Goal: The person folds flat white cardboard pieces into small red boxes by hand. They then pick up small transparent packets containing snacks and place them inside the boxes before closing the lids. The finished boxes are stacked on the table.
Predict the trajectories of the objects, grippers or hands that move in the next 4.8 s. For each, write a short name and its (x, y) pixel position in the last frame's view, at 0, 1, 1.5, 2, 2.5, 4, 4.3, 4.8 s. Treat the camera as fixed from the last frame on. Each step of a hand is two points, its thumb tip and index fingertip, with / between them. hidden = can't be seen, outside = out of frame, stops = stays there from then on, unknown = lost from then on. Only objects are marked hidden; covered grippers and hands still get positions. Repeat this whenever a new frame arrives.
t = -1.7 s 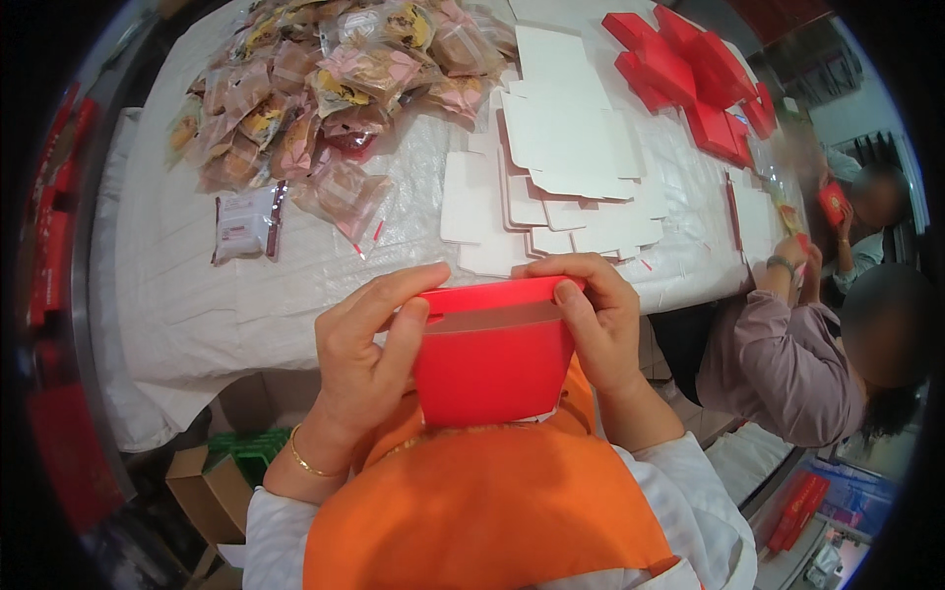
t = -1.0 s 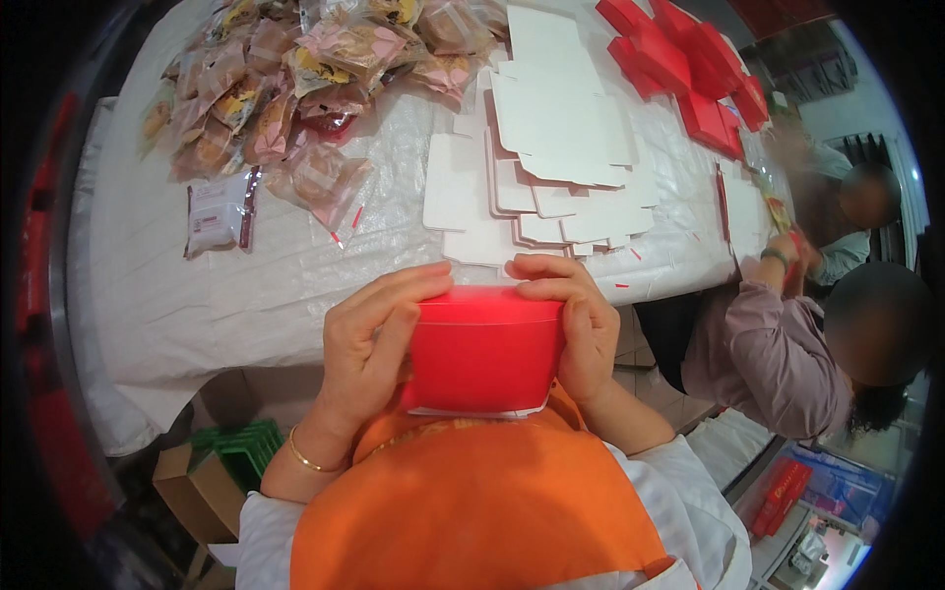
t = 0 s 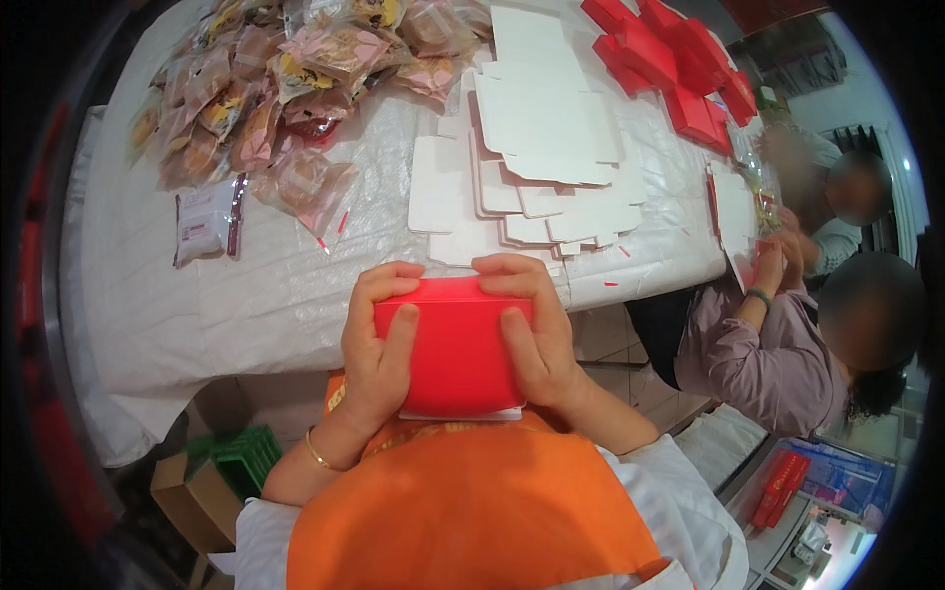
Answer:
red cardboard box: (455, 347) (456, 231) (473, 334) (472, 353) (472, 352) (472, 342) (475, 350) (475, 351)
left hand: (410, 309)/(411, 284) (446, 284)/(373, 213) (453, 369)/(380, 275) (403, 376)/(418, 313) (390, 355)/(430, 307) (396, 354)/(431, 310) (389, 345)/(418, 292) (393, 350)/(406, 338)
right hand: (504, 315)/(491, 280) (486, 297)/(495, 245) (533, 313)/(547, 243) (536, 340)/(562, 283) (597, 306)/(553, 257) (563, 245)/(535, 246) (570, 298)/(521, 307) (581, 315)/(526, 297)

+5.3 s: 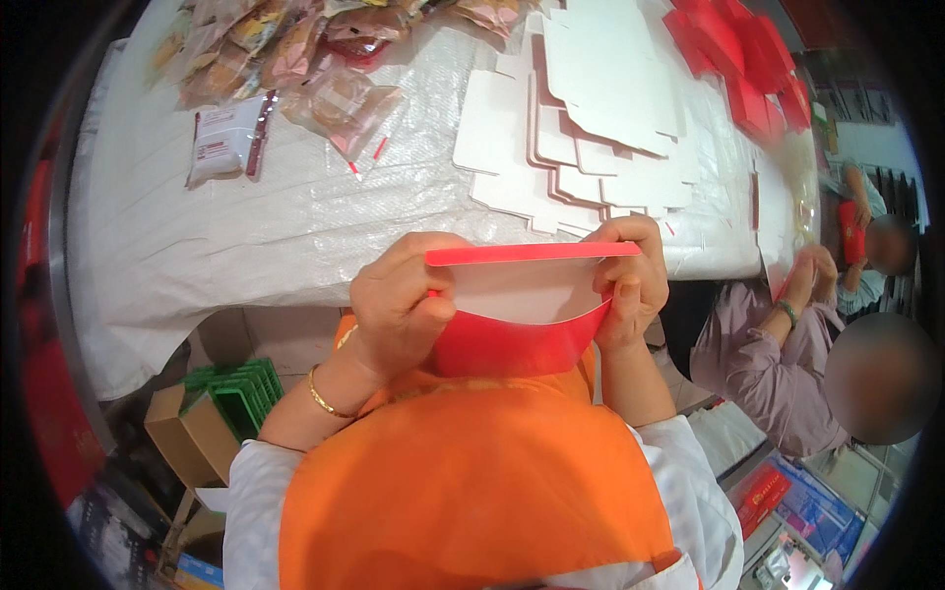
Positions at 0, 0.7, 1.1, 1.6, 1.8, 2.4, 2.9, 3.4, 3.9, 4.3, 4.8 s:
red cardboard box: (524, 313) (415, 280) (443, 276) (469, 314) (468, 295) (464, 258) (444, 168) (496, 157) (481, 257) (467, 269) (521, 207)
transparent snack packet: (343, 108) (324, 124) (413, 51) (540, 197) (537, 202) hidden hidden hidden hidden hidden hidden
left hand: (457, 287)/(448, 283) (316, 272)/(360, 284) (349, 244)/(385, 257) (397, 235)/(426, 237) (414, 217)/(425, 211) (413, 195)/(416, 198) (403, 73)/(403, 85) (439, 38)/(431, 52) (412, 176)/(419, 188) (405, 196)/(416, 210) (459, 137)/(461, 156)
right hand: (622, 276)/(597, 278) (334, 142)/(333, 89) (441, 71)/(434, 39) (506, 267)/(538, 212) (510, 259)/(541, 211) (598, 288)/(582, 295) (515, 279)/(512, 290) (505, 257)/(504, 269) (540, 269)/(537, 275) (612, 273)/(612, 239) (579, 186)/(570, 169)

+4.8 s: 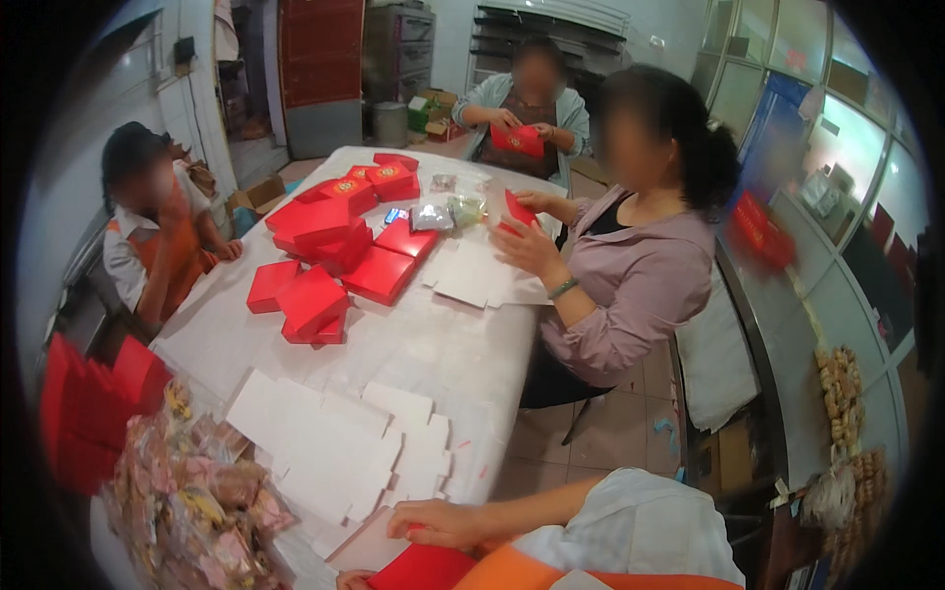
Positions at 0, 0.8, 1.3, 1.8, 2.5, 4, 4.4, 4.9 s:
red cardboard box: (413, 565) outside outside outside outside outside stops
left hand: (356, 577)/(369, 576) outside outside outside outside outside outside outside
right hand: (407, 535)/(394, 533) (406, 557)/(403, 561) (433, 569)/(423, 572) (459, 558)/(448, 559) (463, 563)/(459, 562) (485, 561)/(464, 564) (481, 557)/(463, 564) (496, 560)/(473, 570)

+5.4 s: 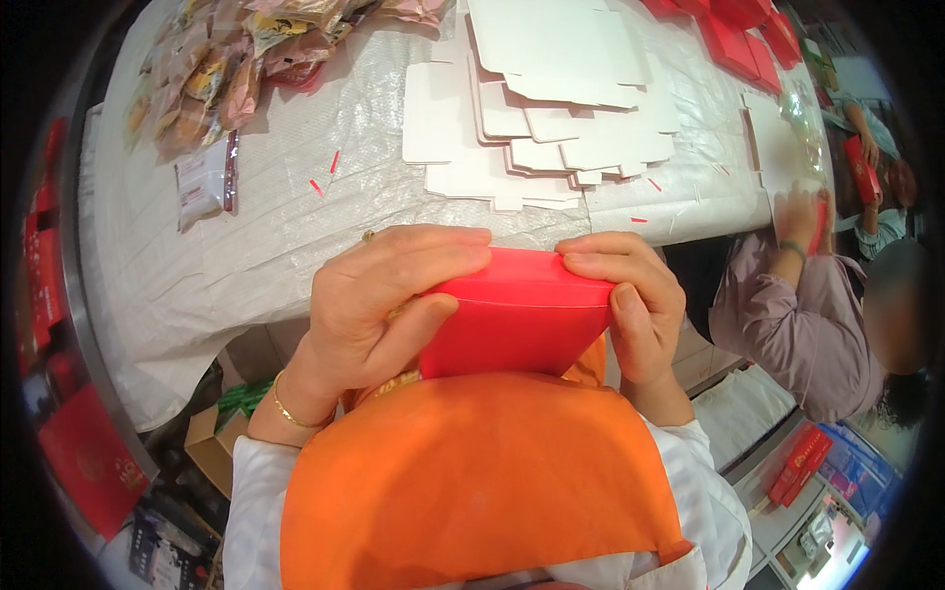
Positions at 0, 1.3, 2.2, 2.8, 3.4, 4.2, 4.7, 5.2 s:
red cardboard box: (514, 313) (479, 312) (511, 324) (480, 220) (717, 28) outside stops
left hand: (449, 294)/(475, 259) (490, 297)/(469, 267) (492, 296)/(509, 252) (404, 173)/(400, 138) (401, 177)/(395, 144) (385, 170)/(383, 157) (392, 162)/(395, 152) (391, 160)/(394, 150)
right hand: (615, 290)/(573, 265) (578, 275)/(532, 251) (557, 312)/(518, 233) (523, 225)/(548, 166) (731, 51)/(720, 48) (655, 81)/(648, 79) (641, 75)/(639, 76) (641, 75)/(639, 76)

